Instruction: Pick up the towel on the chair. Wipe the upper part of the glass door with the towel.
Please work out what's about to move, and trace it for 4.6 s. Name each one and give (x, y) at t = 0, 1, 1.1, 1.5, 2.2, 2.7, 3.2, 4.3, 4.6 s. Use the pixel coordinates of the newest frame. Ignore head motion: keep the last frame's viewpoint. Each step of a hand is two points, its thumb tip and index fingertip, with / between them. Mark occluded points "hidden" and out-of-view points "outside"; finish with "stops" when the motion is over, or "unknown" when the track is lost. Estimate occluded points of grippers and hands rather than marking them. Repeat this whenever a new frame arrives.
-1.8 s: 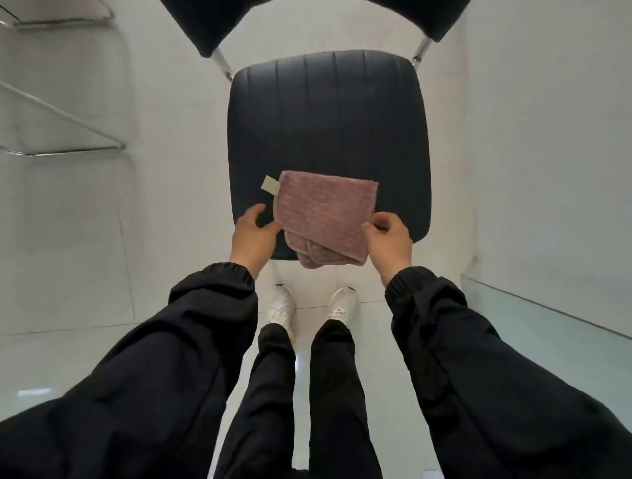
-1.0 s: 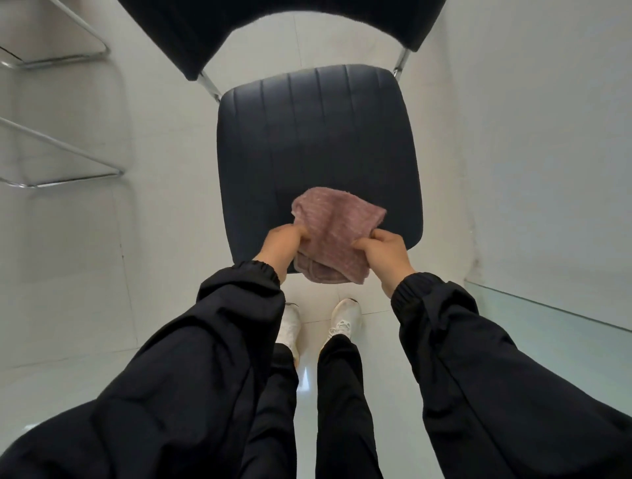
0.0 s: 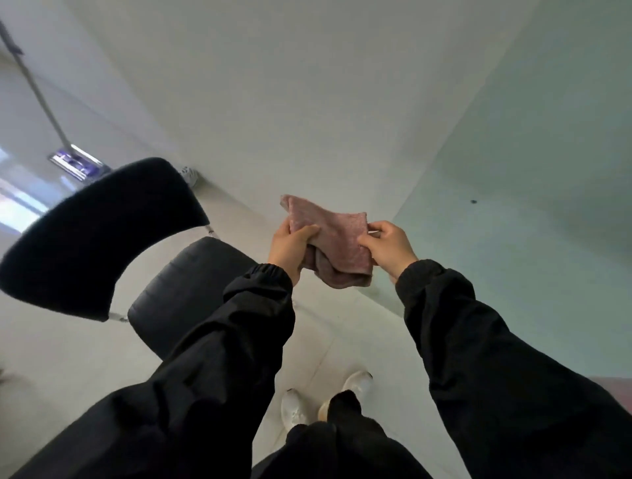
pink towel: (333, 242) outside outside hidden hidden hidden hidden hidden hidden
left hand: (319, 229)/(314, 219) outside unknown
right hand: (355, 238)/(359, 230) outside outside unknown

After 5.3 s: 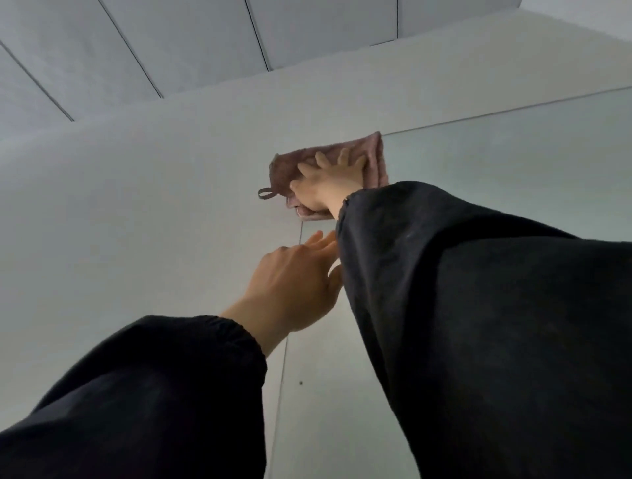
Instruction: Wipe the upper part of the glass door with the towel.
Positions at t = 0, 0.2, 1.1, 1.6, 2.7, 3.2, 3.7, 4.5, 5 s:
pink towel: (331, 175) (356, 170) (384, 163) (381, 163) (615, 124) (574, 120) (471, 145) outside (505, 139)
left hand: (337, 257)/(330, 259) (351, 258)/(356, 224) (331, 273)/(347, 242) (328, 257)/(343, 250) (624, 175)/(588, 163) (573, 196)/(555, 188) (509, 224)/(499, 204) (547, 216)/(501, 204) (511, 233)/(501, 199)
right hand: (297, 188)/(300, 168) (314, 175)/(323, 156) (331, 165)/(350, 145) (330, 169)/(339, 149) (558, 124)/(564, 106) (510, 120)/(514, 106) (422, 149)/(420, 134) (592, 110)/(599, 94) (448, 141)/(452, 121)

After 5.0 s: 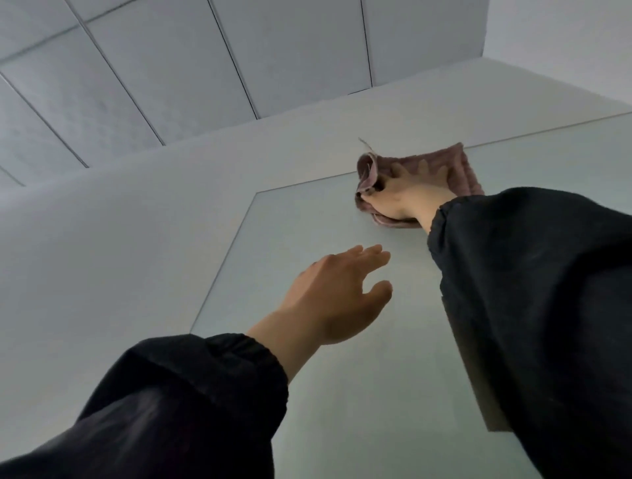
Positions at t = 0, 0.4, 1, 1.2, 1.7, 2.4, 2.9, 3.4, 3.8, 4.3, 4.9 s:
pink towel: (417, 185) (389, 198) (557, 166) (609, 158) outside outside outside outside outside outside outside
left hand: (388, 278)/(389, 244) (388, 269)/(382, 252) (564, 260)/(532, 222) (562, 249)/(523, 230) outside outside outside outside outside outside outside
right hand: (360, 188)/(373, 169) (340, 203)/(349, 182) (500, 168)/(498, 150) (548, 160)/(543, 141) outside (596, 142)/(573, 123) outside outside outside outside outside/(626, 140)

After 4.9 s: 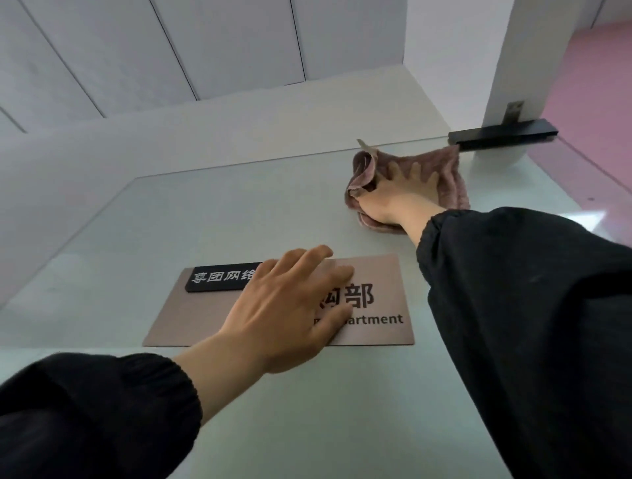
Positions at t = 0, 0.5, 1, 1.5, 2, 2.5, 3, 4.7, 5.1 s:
pink towel: (407, 188) (451, 185) (399, 194) (362, 205) (371, 200) (373, 198) (355, 197) (196, 227) (214, 227)
left hand: (351, 300)/(350, 266) (343, 304)/(352, 265) (257, 322)/(297, 280) (344, 294)/(323, 265) (396, 220)/(387, 203) (394, 203)/(390, 184) (392, 197)/(388, 181) (237, 212)/(231, 201) (246, 222)/(250, 209)
right hand: (356, 187)/(374, 165) (398, 179)/(427, 157) (346, 188)/(377, 166) (313, 208)/(328, 182) (381, 186)/(364, 189) (442, 214)/(446, 219) (389, 241)/(403, 214) (343, 254)/(369, 226) (271, 279)/(280, 245)

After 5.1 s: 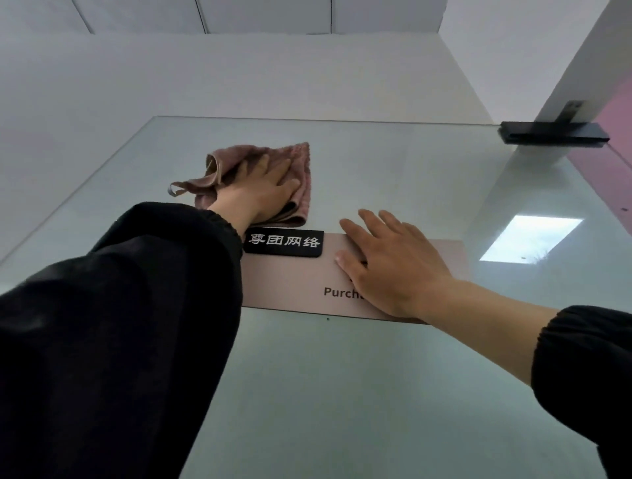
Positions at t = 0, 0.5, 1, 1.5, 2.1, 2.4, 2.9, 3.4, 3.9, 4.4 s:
pink towel: (255, 184) (247, 183) (239, 183) (137, 192) (188, 188) (120, 186) (217, 187) (181, 186) (106, 211) (84, 245)
right hand: (337, 248)/(340, 214) (334, 247)/(338, 216) (269, 245)/(287, 214) (228, 245)/(236, 214) (221, 243)/(239, 217) (222, 238)/(244, 221) (217, 241)/(243, 217) (232, 242)/(249, 219) (223, 245)/(253, 224) (224, 247)/(252, 233)

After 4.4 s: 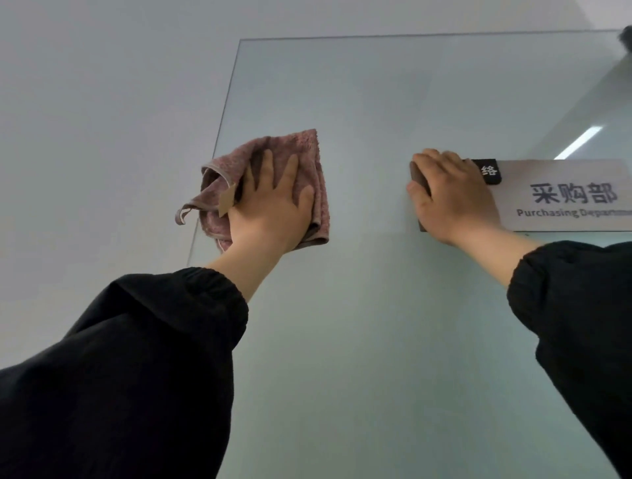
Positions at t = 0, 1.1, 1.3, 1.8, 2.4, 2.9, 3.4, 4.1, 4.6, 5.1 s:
pink towel: (265, 191) (261, 191) (249, 191) (341, 200) (334, 201) (335, 204) (409, 210) (556, 221) (584, 218) (487, 212)
left hand: (305, 184)/(290, 150) (299, 179)/(283, 153) (286, 184)/(274, 153) (387, 191)/(367, 156) (302, 185)/(317, 145) (270, 205)/(267, 186) (305, 210)/(294, 186) (404, 232)/(380, 194) (419, 232)/(379, 196) (418, 234)/(376, 198)
right hand: (412, 181)/(416, 166) (434, 201)/(445, 167) (428, 199)/(445, 166) (419, 190)/(417, 178) (315, 184)/(322, 152) (290, 188)/(306, 152) (380, 185)/(394, 149) (506, 206)/(554, 167) (524, 202)/(565, 174) (438, 202)/(454, 147)

